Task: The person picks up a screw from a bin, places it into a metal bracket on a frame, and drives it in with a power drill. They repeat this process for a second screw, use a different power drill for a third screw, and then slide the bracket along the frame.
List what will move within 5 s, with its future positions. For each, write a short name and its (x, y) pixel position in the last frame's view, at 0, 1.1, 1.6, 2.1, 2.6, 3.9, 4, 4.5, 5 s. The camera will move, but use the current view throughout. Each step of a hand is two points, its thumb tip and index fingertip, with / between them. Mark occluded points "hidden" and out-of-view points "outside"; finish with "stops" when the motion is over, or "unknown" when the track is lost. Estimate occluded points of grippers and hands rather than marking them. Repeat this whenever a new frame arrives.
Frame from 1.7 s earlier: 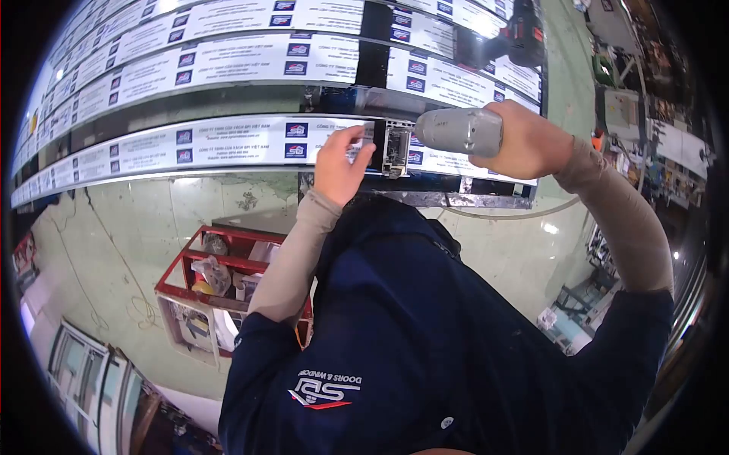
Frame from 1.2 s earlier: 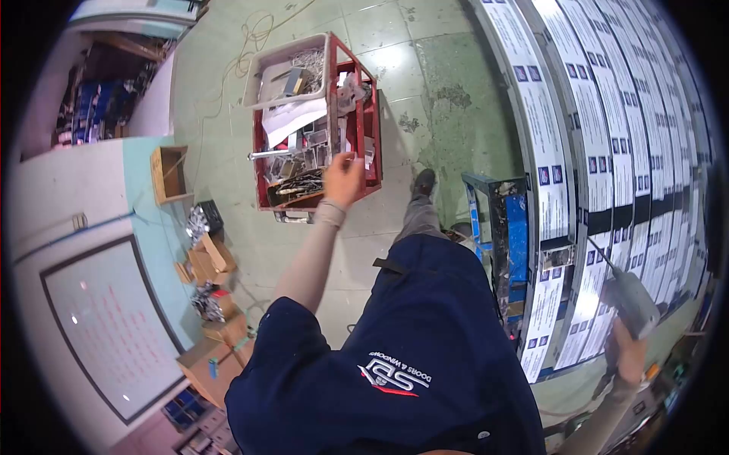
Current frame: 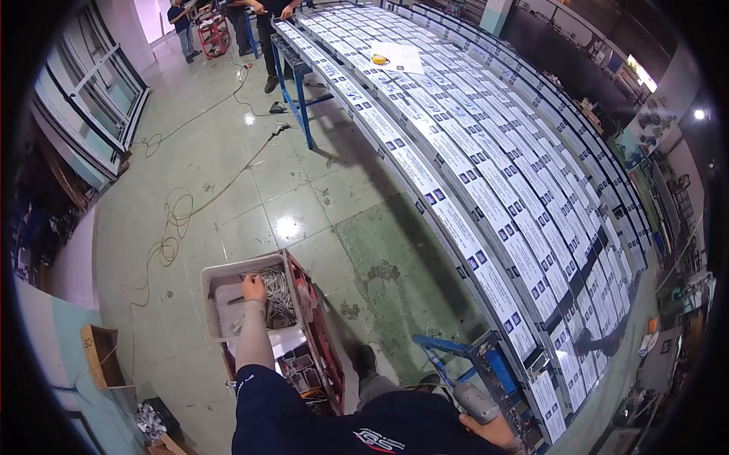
grey pneumatic screwdriver: (476, 403) (564, 433) (579, 427) (566, 430) (566, 427) (563, 414) (566, 412) (570, 410) (572, 409)
yellowish utility knife: (535, 371) (535, 371) (535, 371) (535, 371) (537, 371) (539, 276) stops
long silver screw: hidden (552, 369) (572, 358) (558, 349) (567, 356) (553, 340) (555, 336) (560, 330) (558, 340)
left hand: (259, 274)/(257, 275) (554, 360)/(552, 366) (575, 350)/(573, 361) (551, 333)/(553, 339) (543, 377)/(541, 371) (552, 337)/(552, 340) (555, 337)/(556, 340) (561, 330)/(561, 333) (561, 331)/(556, 338)
right hand: (460, 421)/(461, 401) (554, 440)/(555, 431) (568, 430)/(575, 420) (551, 429)/(556, 422) (552, 428)/(554, 422) (550, 419)/(555, 413) (555, 415)/(560, 409) (560, 414)/(568, 404) (562, 412)/(568, 403)

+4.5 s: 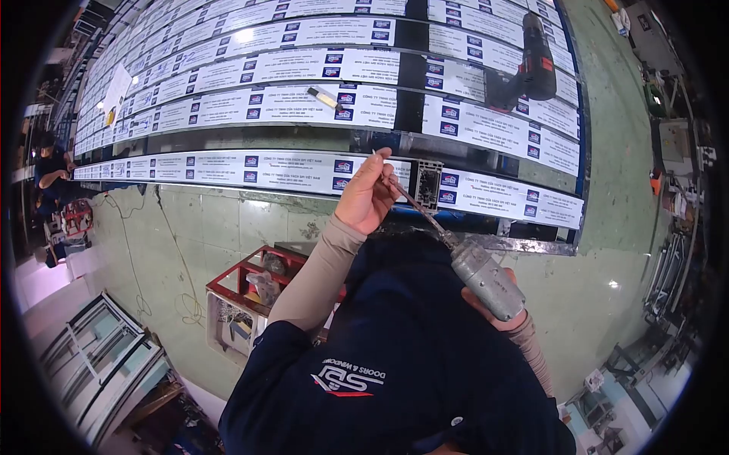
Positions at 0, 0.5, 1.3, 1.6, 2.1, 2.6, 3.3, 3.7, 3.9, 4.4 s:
grey pneumatic screwdriver: (486, 279) (492, 273) (519, 287) (500, 245) (481, 225) (482, 227) (479, 221) (478, 226) (483, 250) (489, 274)
long silver screw: (377, 157) (390, 171) (441, 200) (436, 197) (420, 183) hidden hidden hidden hidden hidden
long silver screw: hidden hidden hidden hidden hidden (392, 239) (401, 213) (394, 198) (386, 192) (399, 193)
left hand: (376, 159)/(390, 156) (382, 158)/(387, 170) (443, 203)/(457, 208) (438, 201)/(452, 203) (424, 220)/(434, 223) (398, 217)/(406, 222) (394, 217)/(400, 219) (395, 208)/(401, 208) (388, 196)/(393, 197) (392, 187)/(398, 192)
right hand: (466, 296)/(469, 276) (470, 288)/(474, 268) (504, 307)/(507, 287) (486, 266)/(494, 250) (471, 245)/(476, 229) (478, 247)/(477, 228) (470, 240)/(472, 222) (469, 246)/(474, 228) (462, 273)/(466, 253) (468, 290)/(472, 277)

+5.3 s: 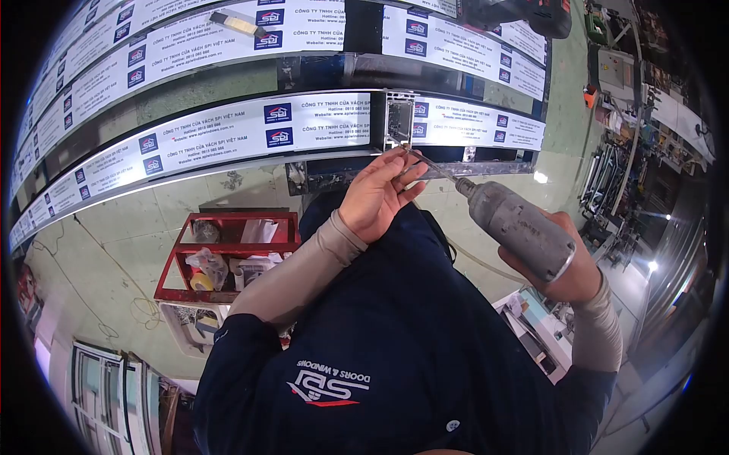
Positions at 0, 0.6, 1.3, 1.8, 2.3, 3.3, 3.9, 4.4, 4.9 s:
grey pneumatic screwdriver: (519, 230) (491, 199) (489, 195) (486, 191) (503, 202) (258, 352) (247, 337) stops
rectangular metal bracket: (398, 121) (398, 121) (398, 121) (398, 121) (398, 121) (398, 121) (398, 121) (381, 114) (381, 123)
right hand: (508, 252)/(510, 232) (492, 225)/(491, 198) (498, 224)/(493, 191) (499, 218)/(493, 191) (498, 231)/(483, 191) (367, 333)/(351, 323) (436, 137)/(441, 103) (399, 101)/(400, 92) (401, 98)/(408, 90)

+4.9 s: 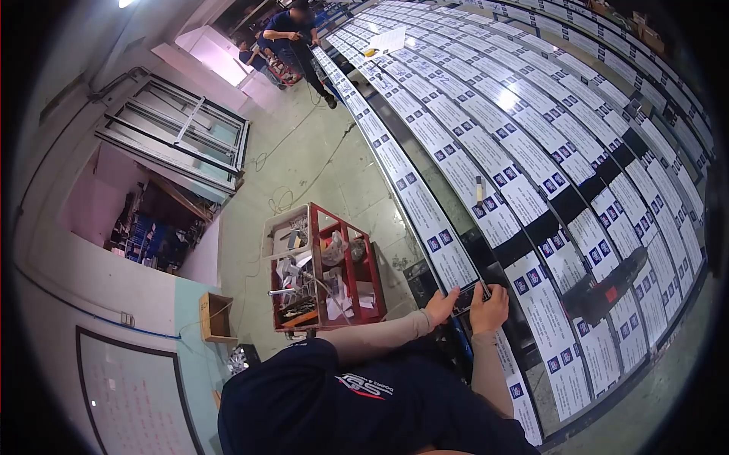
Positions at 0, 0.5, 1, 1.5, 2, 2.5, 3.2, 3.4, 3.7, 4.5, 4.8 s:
grey pneumatic screwdriver: (288, 271) (288, 271) (288, 271) (288, 271) (288, 271) (288, 271) (286, 265) (279, 265) (252, 203) (270, 61) (254, 66)
left hand: (456, 288)/(456, 292) (456, 292)/(460, 297) (461, 290)/(456, 293) (461, 291)/(455, 294) (460, 289)/(460, 292) (337, 297)/(339, 302) (301, 267)/(297, 279) (291, 273)/(290, 280) (261, 230)/(260, 227) (300, 226)/(297, 229) (292, 236)/(291, 242)
right hand: (481, 285)/(490, 290) (481, 290)/(493, 293) (478, 285)/(489, 289) (478, 285)/(489, 289) (475, 283)/(490, 278) (592, 269)/(611, 266) (334, 190)/(343, 182) (280, 231)/(287, 229) (256, 216)/(262, 218) (279, 64)/(283, 65) (259, 67)/(259, 71)

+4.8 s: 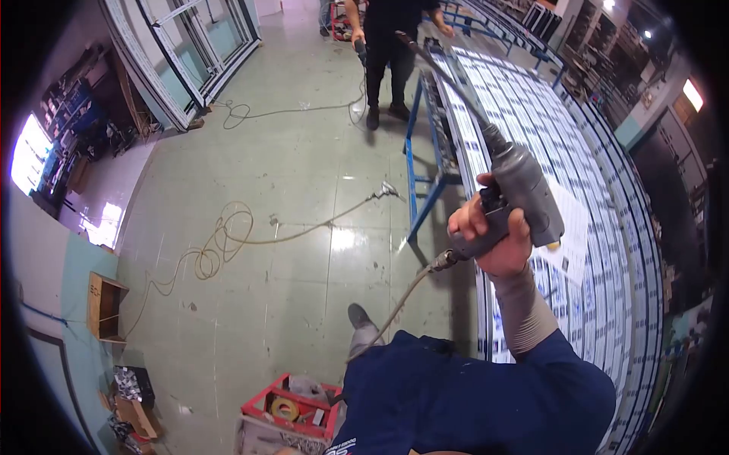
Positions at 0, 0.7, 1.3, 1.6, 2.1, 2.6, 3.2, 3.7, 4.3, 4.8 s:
grey pneumatic screwdriver: (524, 193) (524, 14) (446, 22) (441, 21) (449, 28) (447, 18) (449, 13) (449, 10) (448, 12) (452, 19)
long silver screw: hidden (358, 79) (430, 31) (438, 33) (439, 34) (437, 27) (438, 28) (439, 29) (442, 34) (442, 41)
left hand: (279, 440)/(275, 442) (358, 77)/(359, 77) (430, 30)/(432, 33) (437, 32)/(438, 33) (440, 33)/(442, 35) (437, 27)/(439, 28) (439, 28)/(441, 30) (441, 30)/(442, 31) (443, 34)/(445, 35) (443, 40)/(446, 41)
right hand: (524, 217)/(474, 176) (532, 15)/(555, 2) (441, 40)/(447, 40) (431, 34)/(435, 34) (438, 38)/(441, 40) (436, 19)/(441, 26) (437, 14)/(449, 22) (441, 11)/(446, 15) (440, 12)/(448, 19) (447, 20)/(451, 22)

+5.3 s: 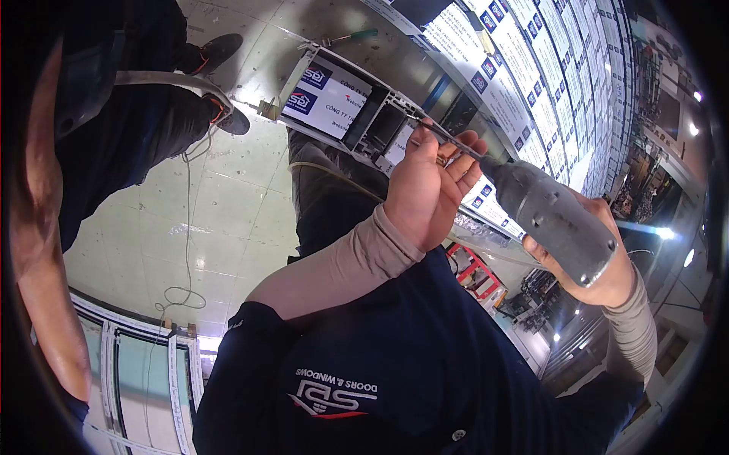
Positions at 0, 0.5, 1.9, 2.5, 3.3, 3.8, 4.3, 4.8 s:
grey pneumatic screwdriver: (554, 222) hidden hidden (499, 166) (499, 160) (499, 158) (531, 206) (532, 203)
left hand: (424, 133)/(443, 125) (377, 106)/(360, 103) (602, 234)/(589, 212) (600, 236)/(584, 219) (603, 232)/(584, 214) (606, 233)/(588, 213) (383, 87)/(389, 111) (412, 124)/(412, 115)
right hand: (528, 256)/(532, 224) (528, 235)/(532, 188) (550, 243)/(545, 214) (552, 250)/(544, 218) (553, 242)/(543, 203) (549, 241)/(546, 211) (538, 225)/(539, 196) (549, 229)/(543, 189)

